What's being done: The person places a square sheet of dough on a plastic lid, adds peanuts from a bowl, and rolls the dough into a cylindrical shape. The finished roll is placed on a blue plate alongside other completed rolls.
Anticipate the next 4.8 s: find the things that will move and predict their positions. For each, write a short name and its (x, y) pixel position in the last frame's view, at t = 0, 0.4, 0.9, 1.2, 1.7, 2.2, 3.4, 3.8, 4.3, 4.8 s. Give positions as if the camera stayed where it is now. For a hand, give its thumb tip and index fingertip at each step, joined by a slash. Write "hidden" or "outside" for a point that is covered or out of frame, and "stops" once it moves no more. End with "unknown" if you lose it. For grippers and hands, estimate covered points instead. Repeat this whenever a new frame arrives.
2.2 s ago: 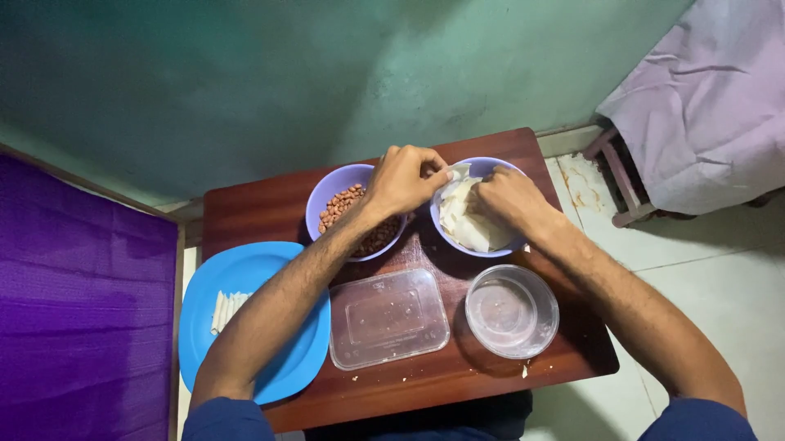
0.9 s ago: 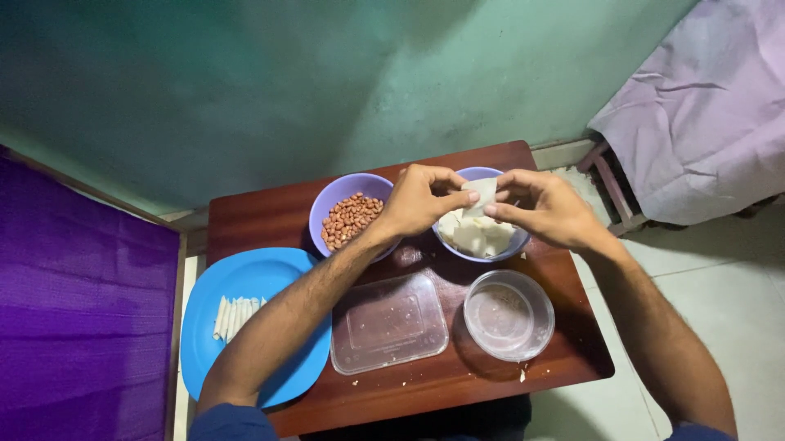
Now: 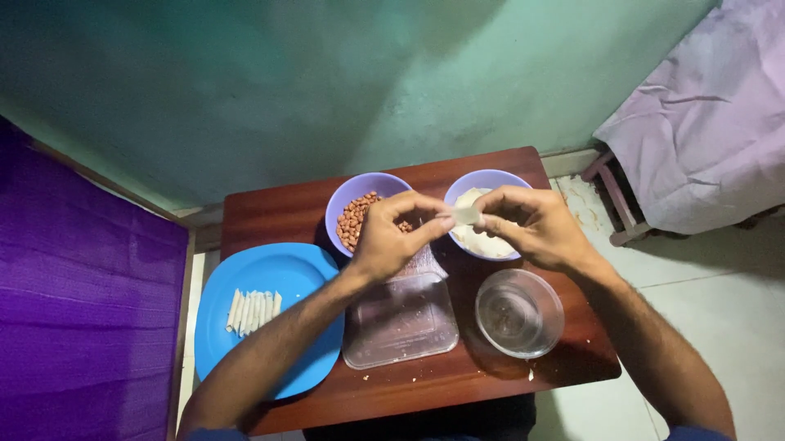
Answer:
square dough sheet: (465, 216) (449, 265) (436, 270) (447, 266) (454, 265) (445, 273) (392, 319) (398, 317) stops
left hand: (451, 222)/(451, 207) (428, 283)/(445, 287) (409, 293)/(428, 295) (420, 289)/(438, 291) (428, 289)/(447, 288) (428, 297)/(443, 296) (395, 356)/(389, 348) (401, 356)/(395, 332) (409, 353)/(395, 337) (400, 351)/(394, 343)
right hand: (478, 225)/(473, 216) (458, 241)/(462, 249) (466, 257)/(452, 232) (458, 259)/(460, 219) (487, 230)/(470, 213) (462, 259)/(452, 227) (407, 330)/(393, 306) (424, 336)/(411, 323) (407, 237)/(384, 229) (388, 229)/(393, 229)

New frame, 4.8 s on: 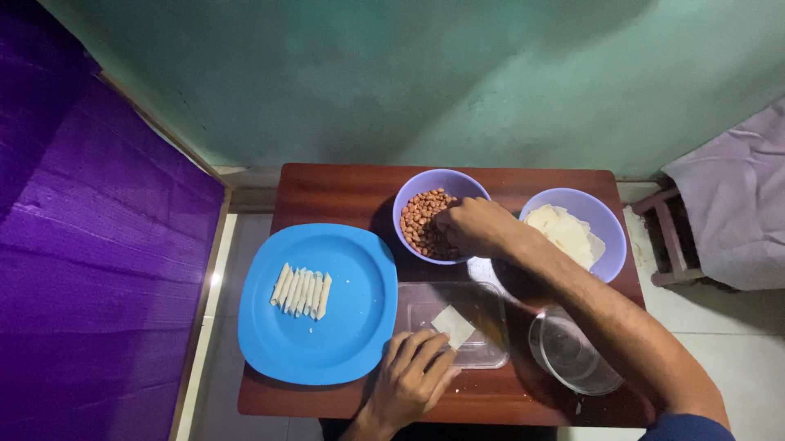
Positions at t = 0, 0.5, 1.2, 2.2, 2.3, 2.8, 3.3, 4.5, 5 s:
left hand: (457, 362)/(453, 352) (461, 362)/(456, 362) (467, 406)/(430, 411) (415, 213)/(417, 198) (421, 222)/(422, 203) (431, 230)/(428, 214) (431, 204)/(448, 194) (422, 197)/(424, 197) (423, 223)/(429, 218)
right hand: (452, 230)/(454, 231) (427, 232)/(419, 230) (441, 226)/(450, 225) (434, 231)/(439, 222) (438, 220)/(436, 213) (452, 205)/(444, 200) (466, 197)/(457, 201) (449, 205)/(435, 200) (450, 204)/(449, 200)

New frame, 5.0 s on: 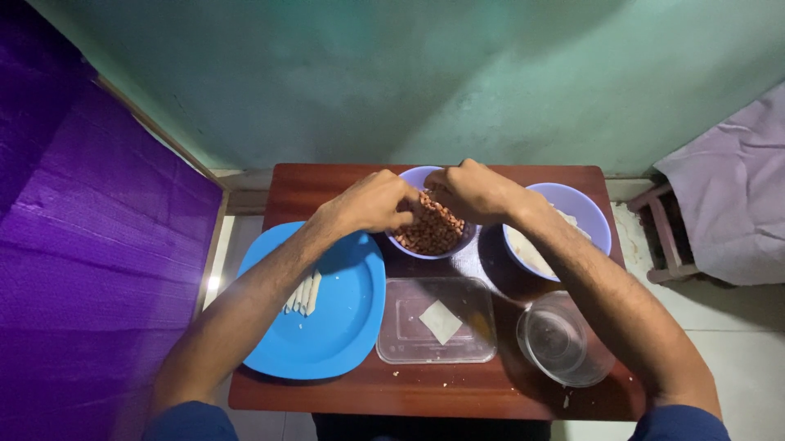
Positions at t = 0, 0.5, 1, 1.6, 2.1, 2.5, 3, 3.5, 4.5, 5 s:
left hand: (409, 219)/(416, 214) (418, 254)/(419, 202) (419, 229)/(419, 202) (418, 212)/(425, 188) (421, 221)/(419, 208) (413, 195)/(414, 191) (407, 193)/(415, 188) (406, 196)/(411, 189) (419, 224)/(417, 208) (420, 216)/(433, 204)
right hand: (435, 200)/(436, 196) (433, 245)/(434, 221) (432, 230)/(431, 208) (439, 203)/(435, 191) (450, 208)/(445, 202) (453, 193)/(442, 195) (435, 220)/(427, 199) (427, 230)/(414, 209) (454, 210)/(446, 195) (446, 207)/(438, 191)

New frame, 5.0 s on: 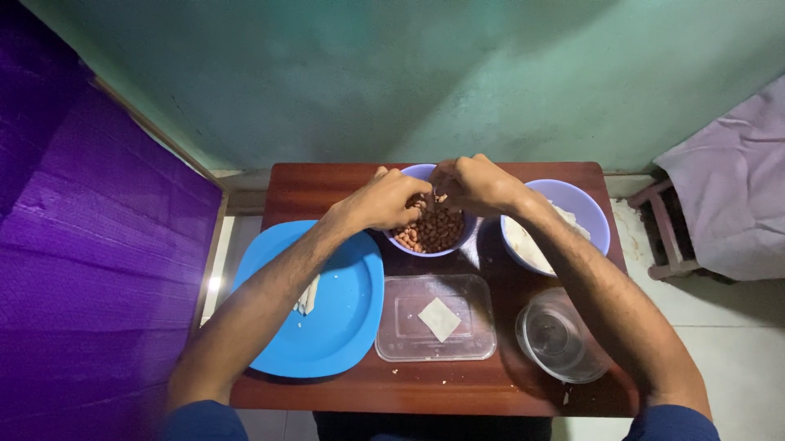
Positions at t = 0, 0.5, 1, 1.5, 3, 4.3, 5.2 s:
left hand: (417, 214)/(431, 201) (411, 215)/(416, 210) (401, 191)/(406, 194) (402, 194)/(408, 196) (396, 217)/(394, 206) (404, 235)/(399, 212) (393, 213)/(391, 200)
right hand: (443, 205)/(435, 189) (438, 201)/(422, 198) (431, 239)/(406, 200) (427, 211)/(417, 193) (448, 208)/(436, 203) (429, 212)/(429, 204) (440, 195)/(432, 195)

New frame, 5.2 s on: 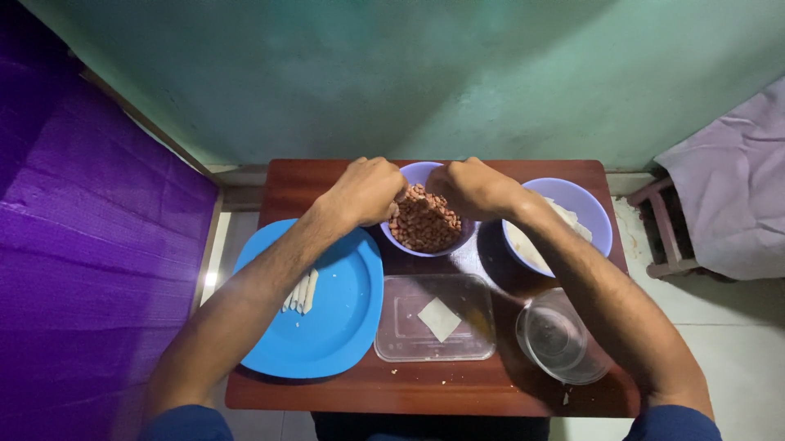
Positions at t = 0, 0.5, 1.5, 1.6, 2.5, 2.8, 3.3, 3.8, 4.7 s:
pinch of peanuts: hidden hidden hidden hidden (466, 174) (448, 199) (434, 174) (434, 194) (473, 252)
left hand: (392, 210)/(390, 197) (396, 207)/(394, 191) (404, 204)/(401, 194) (408, 207)/(412, 196) (418, 217)/(424, 213) (412, 209)/(418, 206) (395, 224)/(391, 217) (396, 225)/(400, 218) (441, 354)/(437, 331)
right hand: (440, 192)/(432, 193) (432, 197)/(423, 196) (420, 188)/(437, 188) (428, 183)/(440, 184) (457, 194)/(454, 184) (447, 207)/(452, 206) (430, 197)/(423, 181) (428, 216)/(419, 199) (476, 261)/(466, 248)

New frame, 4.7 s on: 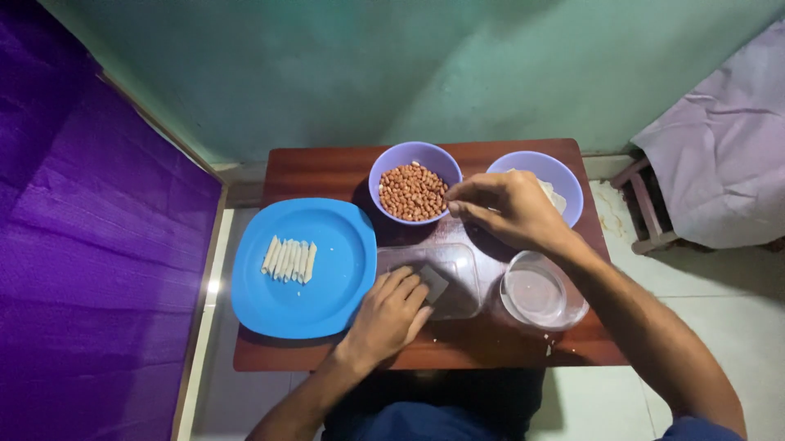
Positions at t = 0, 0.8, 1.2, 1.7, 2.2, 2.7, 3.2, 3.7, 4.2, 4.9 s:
left hand: (431, 310)/(426, 288) (429, 315)/(423, 300) (429, 314)/(421, 301) (426, 313)/(423, 309) stops
right hand: (452, 210)/(444, 199) (441, 304)/(433, 297) (434, 310)/(429, 304) (435, 313)/(428, 308) (433, 310)/(428, 309) (432, 312)/(428, 307) (434, 313)/(428, 309) (432, 315)/(428, 315) (431, 313)/(427, 310) (433, 308)/(429, 307)

